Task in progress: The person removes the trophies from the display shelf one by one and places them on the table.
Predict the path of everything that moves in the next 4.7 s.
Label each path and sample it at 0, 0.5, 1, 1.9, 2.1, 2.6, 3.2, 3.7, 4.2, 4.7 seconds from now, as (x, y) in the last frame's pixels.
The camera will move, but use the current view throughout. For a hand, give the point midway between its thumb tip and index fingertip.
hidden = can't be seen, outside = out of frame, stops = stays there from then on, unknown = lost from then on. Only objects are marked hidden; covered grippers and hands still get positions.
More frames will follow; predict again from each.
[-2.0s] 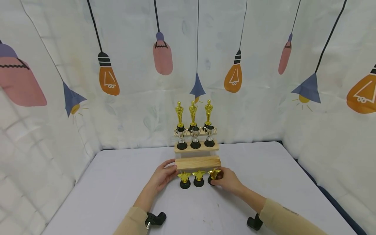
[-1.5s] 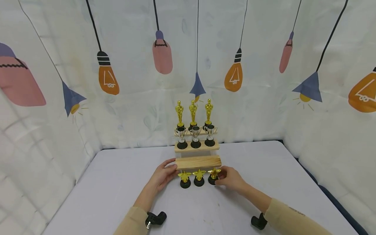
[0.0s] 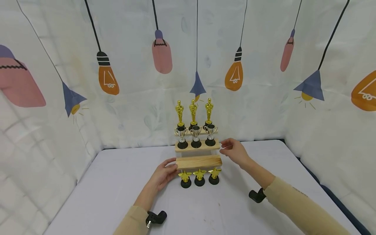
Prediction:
silver cup trophy: (210, 135) (210, 135) (211, 136) (209, 137) (209, 137) (210, 139) (211, 141) (210, 146) (210, 150) (209, 154)
right hand: (216, 148) (211, 142) (207, 139) (203, 141) (203, 142) (204, 143) (205, 146) (205, 150) (204, 155) (203, 160)

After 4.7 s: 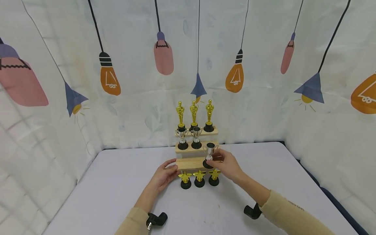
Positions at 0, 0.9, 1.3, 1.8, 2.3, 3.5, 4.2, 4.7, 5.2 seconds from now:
silver cup trophy: (209, 155) (206, 159) (200, 165) (197, 170) (190, 178) (186, 190) stops
right hand: (203, 161) (199, 164) (193, 170) (190, 175) (184, 184) (179, 197) (178, 196) (178, 194) (184, 190)

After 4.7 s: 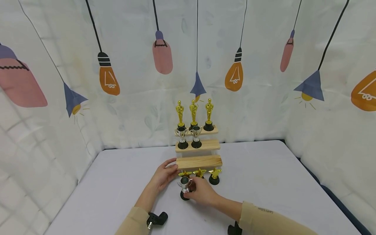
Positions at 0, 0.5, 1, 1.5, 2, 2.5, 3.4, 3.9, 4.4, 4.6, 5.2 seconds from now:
silver cup trophy: (196, 137) (196, 137) (196, 137) (196, 137) (196, 137) (196, 137) (196, 137) (195, 137) (195, 137) (196, 139) (201, 144)
right hand: (178, 194) (184, 189) (186, 181) (188, 171) (193, 161) (199, 150) (194, 140) (190, 141) (189, 142) (190, 143) (194, 148)

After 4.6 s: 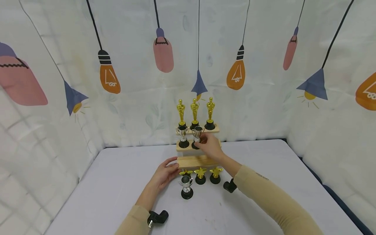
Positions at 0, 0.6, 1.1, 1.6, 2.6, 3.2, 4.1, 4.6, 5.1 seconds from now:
silver cup trophy: (197, 138) (202, 143) (203, 147) (202, 155) (203, 167) (202, 173) (202, 179) (202, 184) (201, 186)
right hand: (191, 142) (195, 147) (196, 151) (195, 160) (196, 173) (196, 179) (196, 186) (196, 190) (195, 193)

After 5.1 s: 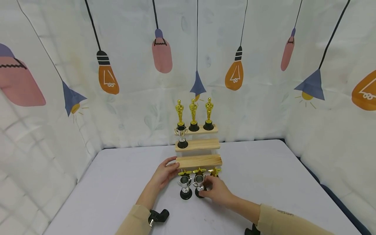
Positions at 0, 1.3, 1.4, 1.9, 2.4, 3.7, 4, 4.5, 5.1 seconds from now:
right hand: (194, 193) (196, 191) (196, 190) (207, 184) (210, 172) (197, 153) (194, 151) (191, 147) (181, 142)

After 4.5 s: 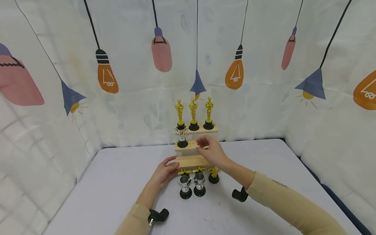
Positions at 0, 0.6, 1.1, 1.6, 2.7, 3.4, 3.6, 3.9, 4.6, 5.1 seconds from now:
silver cup trophy: (182, 136) (182, 136) (182, 137) (182, 136) (187, 139) (191, 147) (193, 150) (195, 155) (202, 160) (206, 164)
right hand: (190, 146) (181, 141) (177, 141) (175, 140) (180, 143) (185, 152) (186, 155) (188, 161) (197, 167) (200, 170)

